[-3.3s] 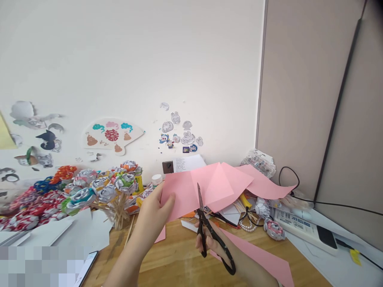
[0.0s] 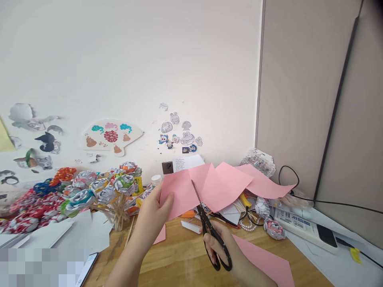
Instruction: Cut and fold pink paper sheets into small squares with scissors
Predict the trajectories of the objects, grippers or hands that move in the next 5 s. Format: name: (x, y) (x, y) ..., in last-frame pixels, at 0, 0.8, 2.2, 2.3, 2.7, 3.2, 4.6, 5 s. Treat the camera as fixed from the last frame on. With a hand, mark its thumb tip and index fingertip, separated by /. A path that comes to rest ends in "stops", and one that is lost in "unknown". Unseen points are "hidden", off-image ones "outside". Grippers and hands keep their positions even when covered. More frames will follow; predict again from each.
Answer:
pink paper piece: (179, 194) (180, 195) (183, 197) (183, 197) (183, 197) (184, 198) (184, 199) (187, 202)
left hand: (174, 193)/(177, 195) (178, 192)/(178, 186) (181, 194)/(181, 195) (181, 194)/(180, 199) (181, 195)/(181, 200) (179, 197)/(179, 202) (181, 197)/(180, 202) (185, 199)/(183, 204)
right hand: (203, 233)/(201, 234) (210, 229)/(202, 232) (208, 229)/(202, 233) (209, 228)/(203, 233) (209, 228)/(202, 232) (208, 230)/(202, 233) (211, 225)/(203, 231) (214, 223)/(204, 230)

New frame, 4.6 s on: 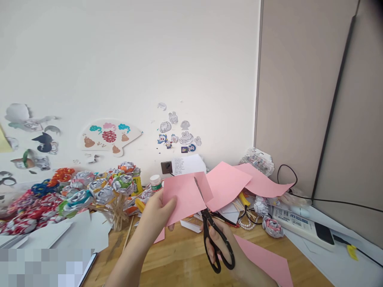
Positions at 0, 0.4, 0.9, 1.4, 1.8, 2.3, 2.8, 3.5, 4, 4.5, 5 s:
black-handled scissors: (208, 219) (211, 220) (212, 221) (212, 221) (212, 221) (211, 220) (211, 219) (194, 232) (183, 255) (179, 263) (190, 261)
pink paper piece: (183, 199) (185, 201) (188, 211) (186, 210) (186, 210) (186, 210) (186, 212) (152, 205) (160, 205) (164, 209) (164, 210)
pink paper piece: hidden hidden hidden hidden hidden hidden (209, 199) (206, 220) (206, 220) (206, 220) (204, 226)
left hand: (179, 197)/(178, 202) (183, 199)/(181, 204) (185, 209)/(182, 211) (183, 208)/(180, 216) (184, 209)/(179, 216) (182, 209)/(178, 218) (183, 211)/(179, 217) (151, 210)/(149, 207) (162, 215)/(158, 204) (164, 220)/(163, 212) (163, 221)/(162, 212)
right hand: (209, 225)/(202, 230) (212, 222)/(203, 229) (209, 223)/(203, 234) (207, 225)/(203, 235) (207, 225)/(202, 235) (206, 225)/(203, 235) (206, 224)/(205, 235) (205, 236)/(200, 235) (207, 255)/(194, 244) (206, 260)/(192, 250) (216, 221)/(216, 223)

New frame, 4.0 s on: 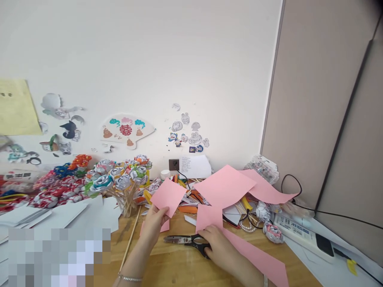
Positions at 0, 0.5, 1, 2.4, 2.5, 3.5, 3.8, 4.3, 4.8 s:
black-handled scissors: (190, 242) (187, 247) (197, 247) stops
pink paper piece: (169, 197) (172, 202) (171, 202) (201, 222) (202, 221) (202, 218) (202, 218) (202, 218) (204, 228)
pink paper piece: (209, 218) (209, 218) (207, 223) (205, 224) (205, 222) (204, 219) (203, 218) (203, 220) (205, 234)
left hand: (170, 206)/(166, 196) (171, 211)/(170, 204) (170, 212)/(169, 204) (195, 216)/(197, 213) (194, 215)/(196, 217) (194, 215)/(194, 217) (193, 215)/(194, 217) (193, 216)/(194, 216) (193, 222)/(195, 221)
right hand: (209, 248)/(196, 237) (207, 253)/(195, 242) (219, 218)/(218, 221) (213, 212)/(212, 212) (213, 212)/(212, 212) (214, 213)/(213, 212) (214, 213)/(213, 212) (212, 217)/(207, 210) (213, 220)/(209, 219)

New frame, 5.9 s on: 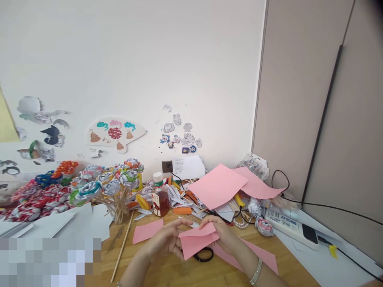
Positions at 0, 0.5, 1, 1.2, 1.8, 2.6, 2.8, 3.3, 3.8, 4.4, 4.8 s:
pink paper piece: (198, 240) (197, 252) (196, 251) (195, 251) (199, 257) (195, 248) (197, 246) (197, 241) stops
pink paper piece: (199, 243) (197, 257) (197, 253) (197, 253) (199, 260) (196, 251) (198, 253) (197, 242) stops
left hand: (185, 231)/(193, 225) (200, 255)/(205, 245) (199, 239)/(202, 242) (195, 234)/(199, 242) (200, 245)/(202, 250) (193, 227)/(207, 259) (200, 236)/(206, 246) (202, 237)/(201, 239) (201, 229)/(203, 239) (199, 227)/(204, 237) (197, 226)/(203, 235)
right hand: (206, 227)/(203, 229) (205, 237)/(198, 238) (201, 238)/(194, 233) (202, 242)/(195, 234) (196, 248)/(196, 243) (203, 233)/(198, 229) (201, 230)/(199, 227) (204, 217)/(198, 219) (200, 223)/(196, 217) (201, 223)/(197, 218) (201, 223)/(198, 219)

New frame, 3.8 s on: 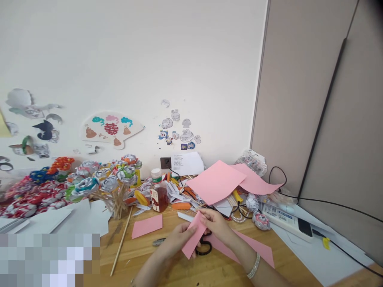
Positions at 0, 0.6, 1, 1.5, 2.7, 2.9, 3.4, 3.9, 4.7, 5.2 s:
pink paper piece: (194, 234) (194, 234) (194, 234) (195, 238) (196, 240) (196, 241) (197, 236) (199, 235) (196, 232) (189, 222)
pink paper piece: (195, 235) (195, 235) (194, 235) (196, 239) (197, 241) (197, 242) (197, 237) (199, 236) (196, 233) (189, 223)
left hand: (199, 224)/(201, 233) (197, 222)/(202, 231) (195, 221)/(202, 230) (196, 224)/(199, 236) (199, 226)/(199, 238) (199, 228)/(201, 239) (196, 224)/(195, 238) (196, 225)/(194, 236) (190, 221)/(185, 231) (187, 213)/(189, 222)
right hand: (199, 218)/(194, 212) (199, 219)/(196, 213) (200, 218)/(197, 214) (199, 223)/(198, 221) (199, 225)/(197, 227) (198, 227)/(195, 229) (201, 220)/(199, 222) (200, 222)/(198, 225) (200, 221)/(206, 225) (196, 218)/(199, 225)

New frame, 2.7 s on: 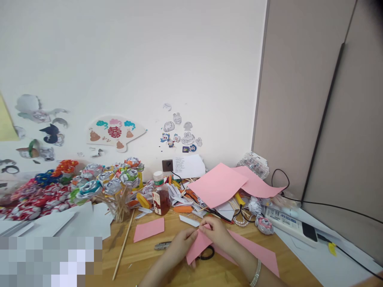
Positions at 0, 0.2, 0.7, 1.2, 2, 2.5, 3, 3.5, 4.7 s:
pink paper piece: (199, 244) (198, 245) (199, 240) (201, 239) (198, 235) (191, 225) (185, 236) (185, 238) (187, 240)
pink paper piece: (199, 245) (199, 245) (200, 241) (202, 240) (198, 236) (192, 226) (186, 237) (186, 239) (188, 241)
left hand: (201, 230)/(202, 242) (201, 231)/(203, 243) (198, 227)/(197, 242) (198, 229)/(196, 240) (193, 224)/(188, 234) (189, 216)/(191, 225) (184, 213)/(189, 222) (185, 215)/(188, 219) (187, 214)/(188, 218)
right hand: (201, 229)/(199, 231) (200, 230)/(197, 232) (203, 223)/(201, 225) (202, 226)/(200, 229) (203, 224)/(208, 229) (198, 221)/(201, 229) (189, 236)/(193, 241) (187, 240)/(194, 247) (191, 236)/(197, 245)

